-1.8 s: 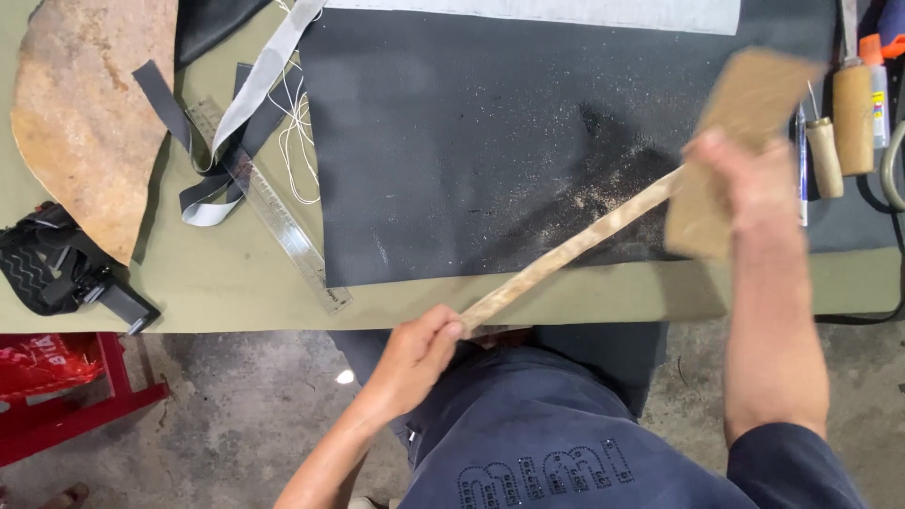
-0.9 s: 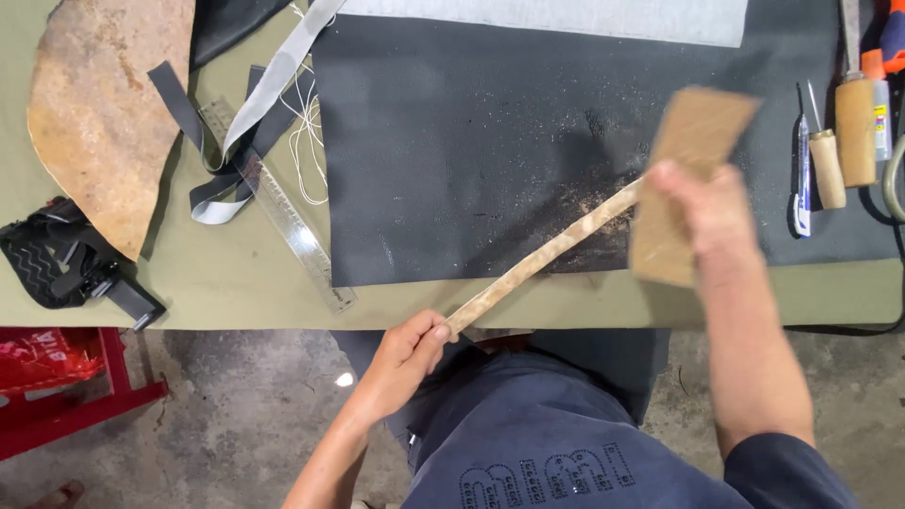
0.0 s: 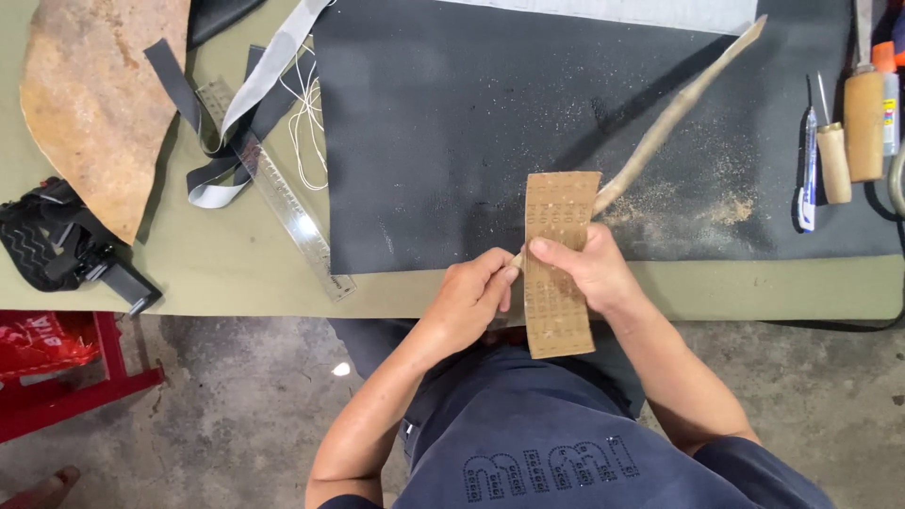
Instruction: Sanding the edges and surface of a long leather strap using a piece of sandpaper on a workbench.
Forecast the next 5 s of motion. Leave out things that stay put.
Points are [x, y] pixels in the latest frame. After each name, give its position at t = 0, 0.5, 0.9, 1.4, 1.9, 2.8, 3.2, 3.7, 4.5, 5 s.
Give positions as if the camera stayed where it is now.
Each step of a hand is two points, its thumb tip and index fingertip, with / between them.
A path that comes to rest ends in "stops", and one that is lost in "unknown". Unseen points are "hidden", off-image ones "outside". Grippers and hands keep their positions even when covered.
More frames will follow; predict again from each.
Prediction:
long tan leather strap: [639, 156] [667, 142] [644, 166] [656, 167] [657, 145] [665, 140] [653, 158] [656, 157] [650, 162] [665, 134]
brown rectangular sandpaper: [559, 263] [610, 206] [622, 183] [642, 177] [597, 213] [591, 213] [662, 150] [609, 182] [691, 137] [609, 206]
left hand: [509, 269]/[521, 283] [503, 280]/[512, 292] [505, 284]/[513, 301] [512, 280]/[517, 299] [511, 269]/[521, 287] [516, 268]/[523, 284] [481, 290]/[489, 309] [497, 276]/[510, 292] [483, 260]/[510, 285] [510, 252]/[520, 257]
right hand: [529, 244]/[533, 236] [579, 223]/[579, 199] [580, 205]/[588, 189] [590, 191]/[602, 176] [548, 233]/[567, 216] [543, 233]/[554, 209] [619, 164]/[623, 157] [569, 200]/[577, 191] [650, 151]/[656, 136] [581, 224]/[579, 198]

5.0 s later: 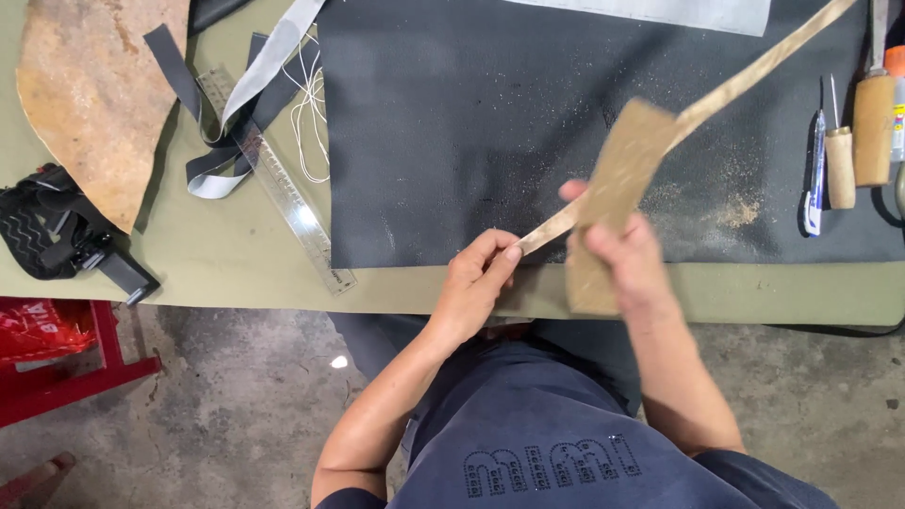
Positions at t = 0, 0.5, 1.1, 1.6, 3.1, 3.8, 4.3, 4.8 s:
long tan leather strap: [674, 133] [636, 149] [644, 164] [619, 168] [630, 186] [635, 183] [611, 152] [563, 161]
brown rectangular sandpaper: [615, 205] [568, 235] [567, 232] [631, 187] [619, 180] [713, 122] [659, 168] [618, 76]
left hand: [514, 249]/[524, 255] [515, 271]/[522, 284] [511, 268]/[519, 283] [494, 275]/[506, 292] [468, 332]/[474, 347] [481, 305]/[488, 323] [503, 295]/[506, 310] [489, 289]/[502, 287]
right hand: [586, 222]/[584, 197] [538, 252]/[538, 233] [526, 247]/[534, 235] [590, 200]/[599, 211] [588, 196]/[593, 181] [674, 140]/[675, 123] [636, 166]/[627, 156] [601, 93]/[597, 82]

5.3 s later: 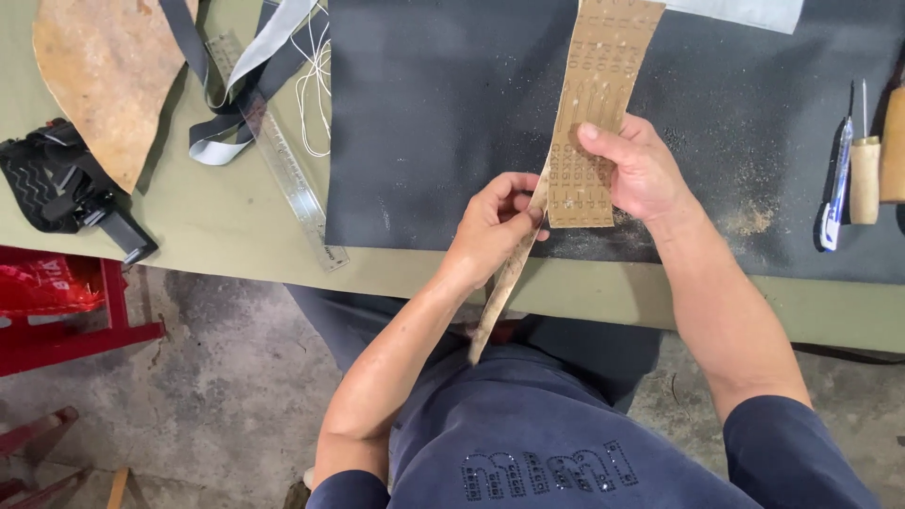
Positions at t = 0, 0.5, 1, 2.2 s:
long tan leather strap: [547, 173] [560, 146] [542, 191] [558, 194]
brown rectangular sandpaper: [594, 107] [634, 83] [589, 127] [623, 95]
left hand: [542, 211]/[547, 186] [526, 223]/[533, 192] [530, 216]/[534, 189] [512, 227]/[515, 190]
right hand: [581, 129]/[568, 125] [617, 95]/[608, 81] [574, 146]/[564, 142] [612, 118]/[603, 112]

